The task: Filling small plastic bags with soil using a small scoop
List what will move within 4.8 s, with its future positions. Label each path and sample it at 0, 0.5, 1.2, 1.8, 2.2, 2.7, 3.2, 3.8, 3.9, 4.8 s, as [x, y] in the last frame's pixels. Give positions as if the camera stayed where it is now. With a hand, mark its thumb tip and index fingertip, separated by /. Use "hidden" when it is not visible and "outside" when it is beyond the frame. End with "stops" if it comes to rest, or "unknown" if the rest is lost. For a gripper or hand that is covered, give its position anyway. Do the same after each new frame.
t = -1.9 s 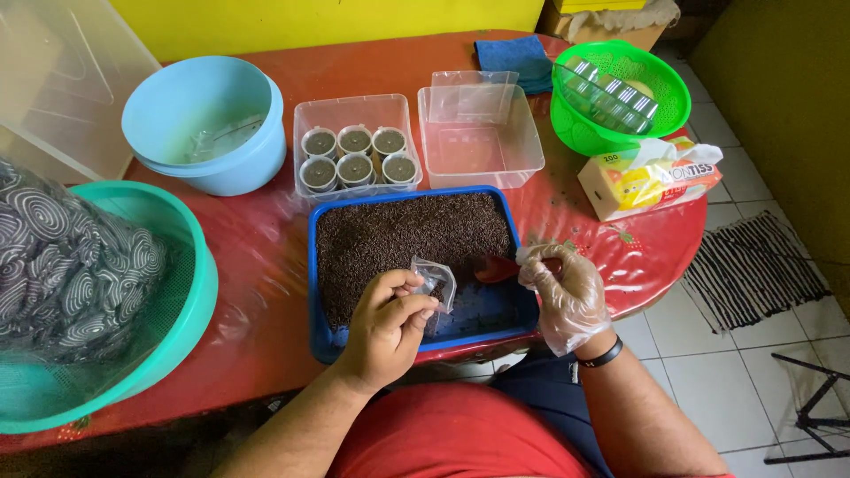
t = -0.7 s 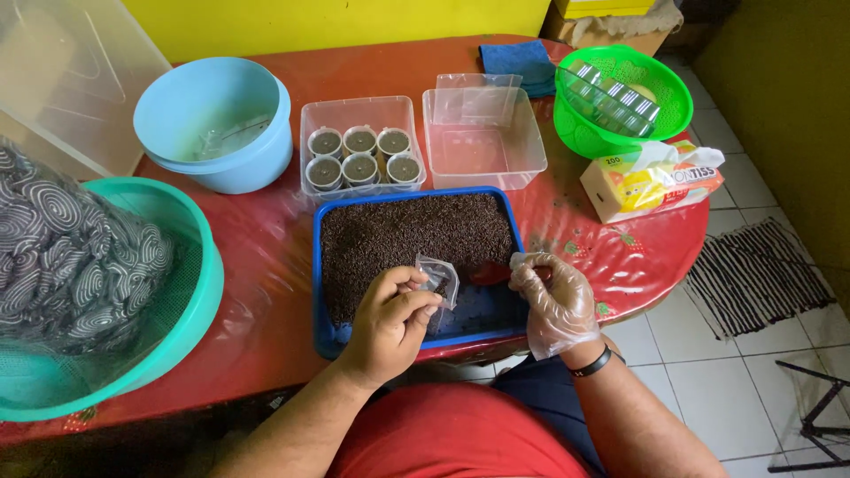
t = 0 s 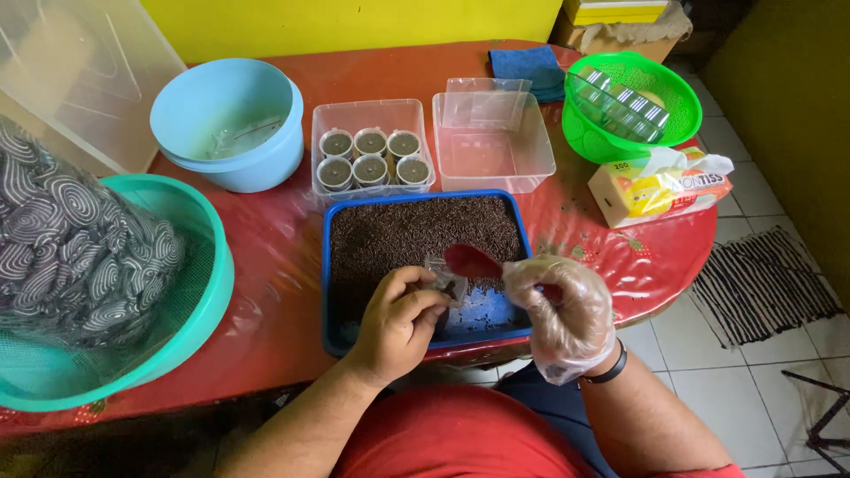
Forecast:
small clear plastic bag: [445, 284] [426, 290] [455, 313] [418, 297] [403, 297] [405, 302] [415, 304] [422, 311] [417, 307] [403, 292]
small red scoop: [481, 264] [486, 285] [477, 308] [484, 293] [478, 294] [466, 288] [475, 279] [428, 304] [423, 308] [487, 306]
left hand: [441, 300]/[444, 300] [413, 288]/[416, 299] [455, 339]/[443, 281] [424, 297]/[416, 286] [412, 291]/[396, 277] [424, 307]/[402, 263] [434, 317]/[415, 261] [436, 339]/[431, 266] [434, 334]/[426, 264] [430, 315]/[398, 258]
right hand: [516, 284]/[515, 284] [518, 274]/[514, 276] [498, 299]/[491, 299] [513, 279]/[509, 282] [505, 278]/[503, 279] [489, 272]/[486, 273] [524, 263]/[518, 265] [446, 307]/[444, 309] [445, 321]/[442, 317] [479, 317]/[483, 309]

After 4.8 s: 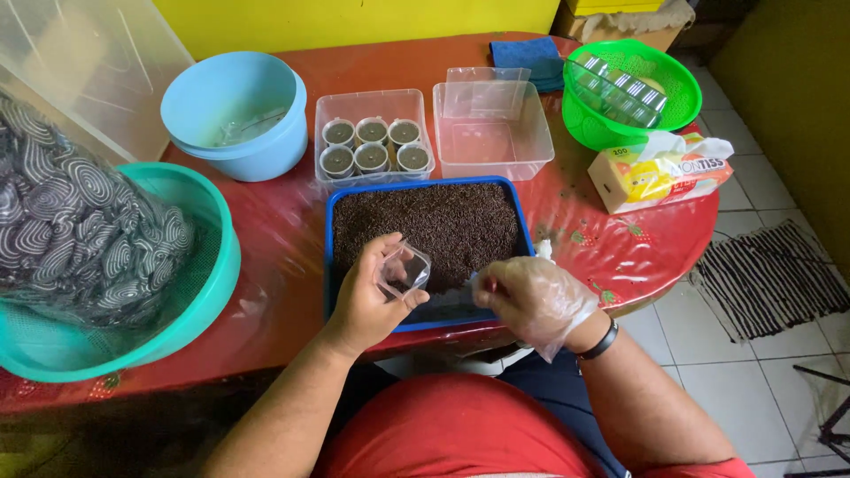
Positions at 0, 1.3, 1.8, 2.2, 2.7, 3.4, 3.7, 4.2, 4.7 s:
small clear plastic bag: [404, 271] [428, 281] stops
small red scoop: [486, 284] [471, 254] [488, 283] [484, 263] [487, 239] [480, 266] [479, 257] [477, 247] [480, 275]
left hand: [430, 294]/[399, 238] [442, 317]/[421, 244] stops
right hand: [478, 295]/[482, 287] [506, 261]/[504, 263] [504, 261]/[503, 265] [495, 251]/[493, 251] [516, 243]/[513, 243] [491, 250]/[491, 254] [497, 242]/[495, 243] [510, 262]/[505, 261] [486, 255]/[484, 263]

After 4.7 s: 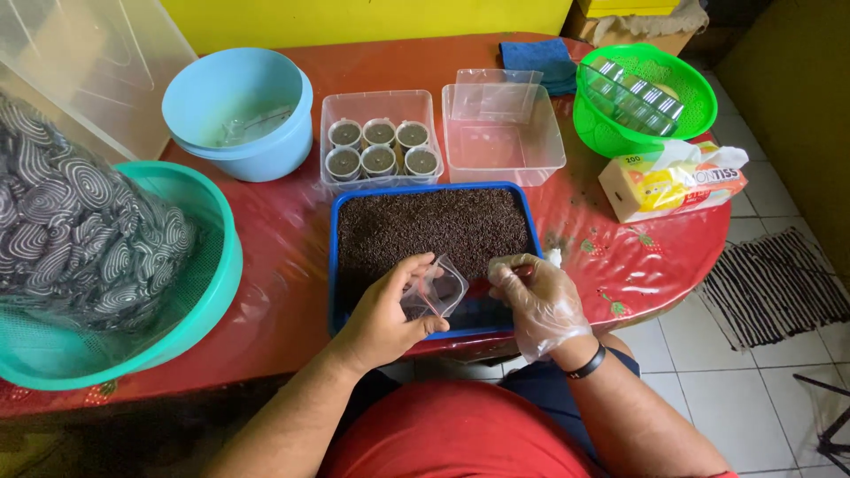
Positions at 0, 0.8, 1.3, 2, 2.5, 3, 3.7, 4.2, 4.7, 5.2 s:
small red scoop: [486, 285] [478, 268] [511, 279] [508, 255] [520, 282] [520, 274] [504, 263] [505, 274] [490, 265] [500, 288]
right hand: [493, 266]/[491, 273] [517, 275]/[511, 276] [526, 260]/[526, 265] [544, 254]/[536, 255] [543, 262]/[541, 271] [548, 264]/[548, 266] [528, 271]/[528, 270] [523, 261]/[523, 261] [524, 287]/[523, 284] [520, 282]/[519, 283]

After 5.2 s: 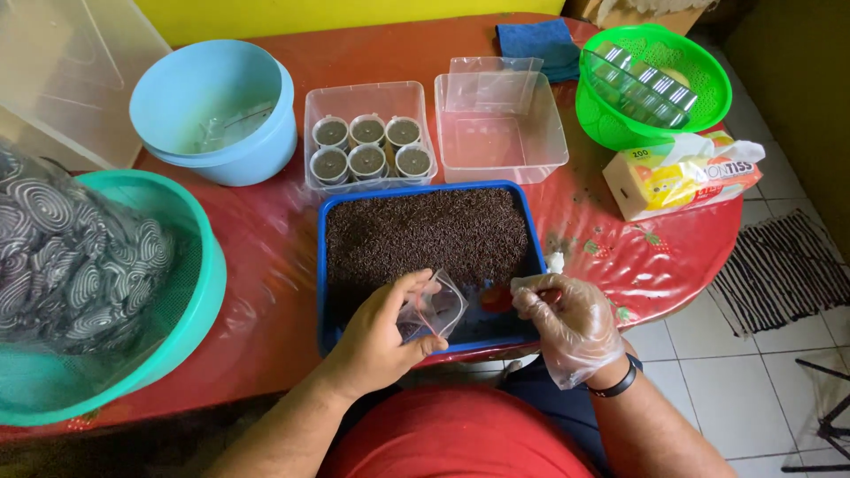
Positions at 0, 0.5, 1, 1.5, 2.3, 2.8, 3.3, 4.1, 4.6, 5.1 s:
small red scoop: [501, 299] [504, 271] [499, 261] [491, 275] [502, 272] [488, 279] [481, 280] [483, 284] [499, 269] [495, 297]
right hand: [522, 293]/[521, 293] [533, 276]/[528, 275] [544, 278]/[538, 282] [515, 275]/[511, 286] [543, 287]/[538, 285] [512, 276]/[508, 282] [532, 308]/[526, 307] [506, 281]/[501, 284] [536, 288]/[533, 286] [513, 281]/[514, 281]

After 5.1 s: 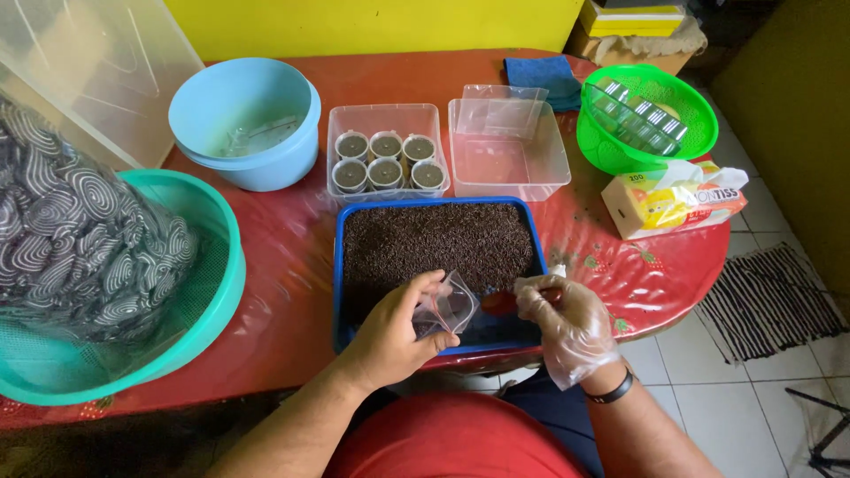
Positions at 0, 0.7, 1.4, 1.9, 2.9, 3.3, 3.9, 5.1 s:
small red scoop: [503, 301] [514, 275] [500, 297] [507, 278] [489, 290] [507, 274] [497, 299] [500, 296]
right hand: [521, 286]/[521, 287] [541, 274]/[537, 269] [516, 282]/[514, 284] [529, 273]/[526, 273] [495, 280]/[496, 277] [535, 289]/[536, 284] [516, 283]/[513, 285] [519, 282]/[516, 281]

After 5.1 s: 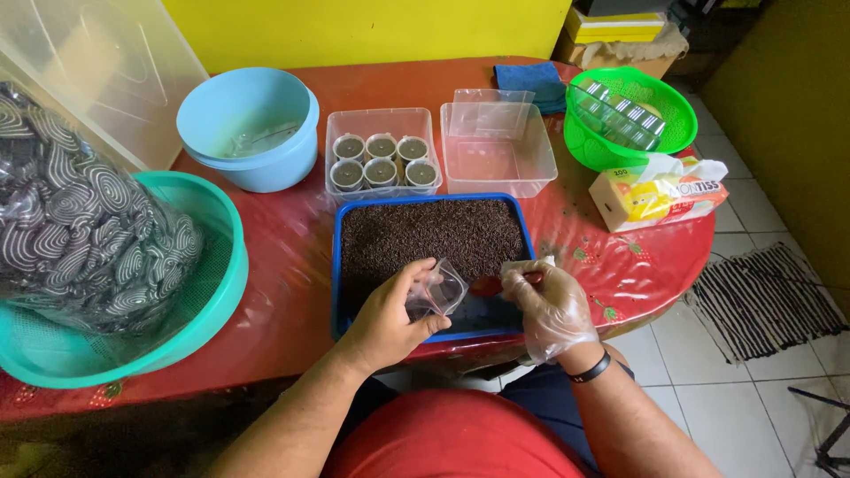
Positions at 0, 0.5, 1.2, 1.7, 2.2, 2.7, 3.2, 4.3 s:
small red scoop: [490, 284] [494, 271] [496, 286] [499, 269] [482, 265] [485, 272] [483, 275] [478, 279]
right hand: [507, 269]/[505, 270] [513, 260]/[512, 260] [514, 271]/[514, 275] [519, 255]/[519, 255] [513, 287]/[513, 291] [509, 259]/[509, 262] [495, 266]/[495, 266] [489, 270]/[487, 266]

